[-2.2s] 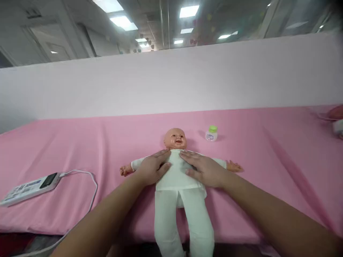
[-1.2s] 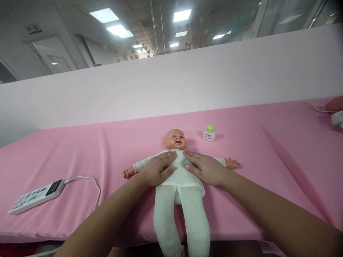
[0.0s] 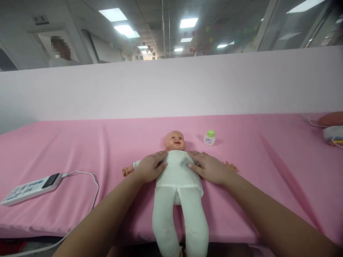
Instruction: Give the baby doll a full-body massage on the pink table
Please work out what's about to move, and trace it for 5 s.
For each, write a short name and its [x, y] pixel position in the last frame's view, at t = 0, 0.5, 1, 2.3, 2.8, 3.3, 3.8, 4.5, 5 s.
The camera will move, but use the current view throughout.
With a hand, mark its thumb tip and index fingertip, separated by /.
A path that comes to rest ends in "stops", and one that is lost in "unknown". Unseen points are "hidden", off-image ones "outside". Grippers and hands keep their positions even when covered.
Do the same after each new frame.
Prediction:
baby doll in white outfit: [178, 178] [178, 178] [177, 170] stops
left hand: [166, 164]/[168, 153] [156, 166]/[165, 156] [156, 157]/[157, 155] [136, 154]/[133, 158] [137, 153]/[137, 154] [139, 155]/[138, 152] [137, 155]/[137, 152] [138, 154]/[138, 154] [140, 155]/[139, 156]
right hand: [189, 165]/[184, 153] [197, 164]/[189, 158] [202, 158]/[203, 152] [218, 153]/[222, 157] [219, 151]/[218, 155] [221, 155]/[219, 155] [219, 150]/[217, 151] [219, 149]/[216, 151] [219, 156]/[218, 155]

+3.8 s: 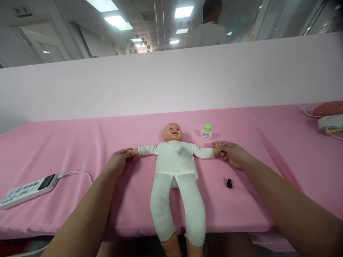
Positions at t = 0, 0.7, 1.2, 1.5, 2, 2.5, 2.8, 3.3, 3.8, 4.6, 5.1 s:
left hand: [134, 153]/[134, 150] [135, 151]/[135, 151] [136, 153]/[136, 154] [134, 150]/[134, 153] [136, 152]/[136, 153] [135, 153]/[135, 150] [136, 152]/[135, 154] [136, 153]/[136, 150] [133, 151]/[133, 152] [136, 151]/[132, 151] [168, 155]/[169, 155]
right hand: [215, 145]/[214, 145] [216, 143]/[213, 145] [215, 150]/[214, 150] [215, 143]/[212, 146] [215, 150]/[215, 150] [216, 147]/[213, 144] [214, 148]/[215, 150] [217, 148]/[214, 146] [215, 142]/[214, 147] [212, 146]/[212, 142] [187, 155]/[179, 149]

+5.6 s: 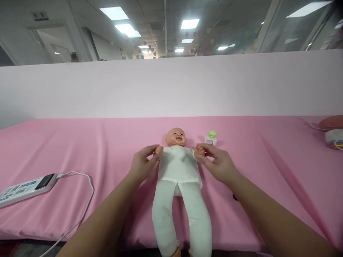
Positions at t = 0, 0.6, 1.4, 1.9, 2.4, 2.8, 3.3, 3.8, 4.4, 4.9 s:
left hand: [161, 153]/[162, 148] [141, 146]/[140, 148] [160, 152]/[162, 150] [139, 146]/[140, 149] [171, 165]/[173, 159] [161, 152]/[160, 150] [140, 148]/[139, 150] [169, 159]/[169, 154] [151, 148]/[149, 148] [144, 145]/[143, 147]

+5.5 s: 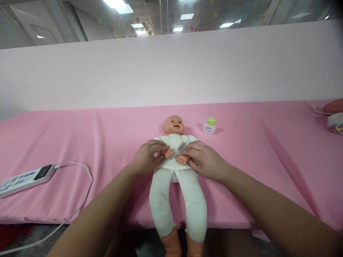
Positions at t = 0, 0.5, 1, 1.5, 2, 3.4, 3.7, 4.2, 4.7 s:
left hand: [166, 154]/[169, 148] [139, 135]/[137, 138] [155, 141]/[153, 138] [163, 153]/[166, 148] [137, 138]/[136, 139] [145, 137]/[144, 135] [134, 139]/[132, 138] [131, 144]/[130, 138] [132, 143]/[131, 138]

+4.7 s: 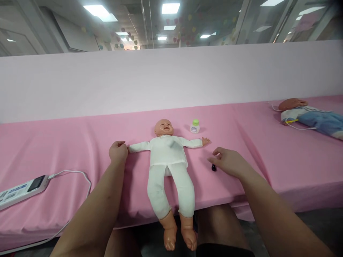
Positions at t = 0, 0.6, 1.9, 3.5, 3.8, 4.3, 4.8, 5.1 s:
left hand: [126, 148]/[125, 143] [127, 148]/[129, 143] [163, 233]/[170, 219] [148, 190]/[140, 174] [154, 168]/[149, 156] unknown
right hand: [210, 157]/[214, 156] [212, 168]/[212, 164] [206, 211]/[188, 184] [180, 138]/[179, 132] [169, 154]/[164, 156] [197, 132]/[198, 134] [192, 131]/[193, 126] [171, 153]/[165, 150]

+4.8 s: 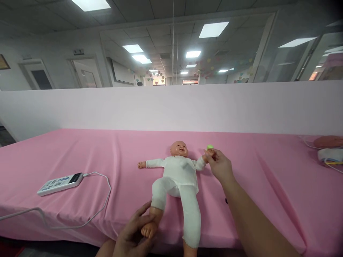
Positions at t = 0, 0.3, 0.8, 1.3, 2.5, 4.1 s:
left hand: [156, 237]/[154, 217] [169, 195]/[166, 182] [154, 244]/[152, 222] [154, 248]/[152, 225] [163, 244]/[156, 222] [163, 241]/[161, 220]
right hand: [207, 155]/[209, 150] [184, 173]/[179, 169] [211, 156]/[215, 155] [202, 157]/[208, 149] unknown

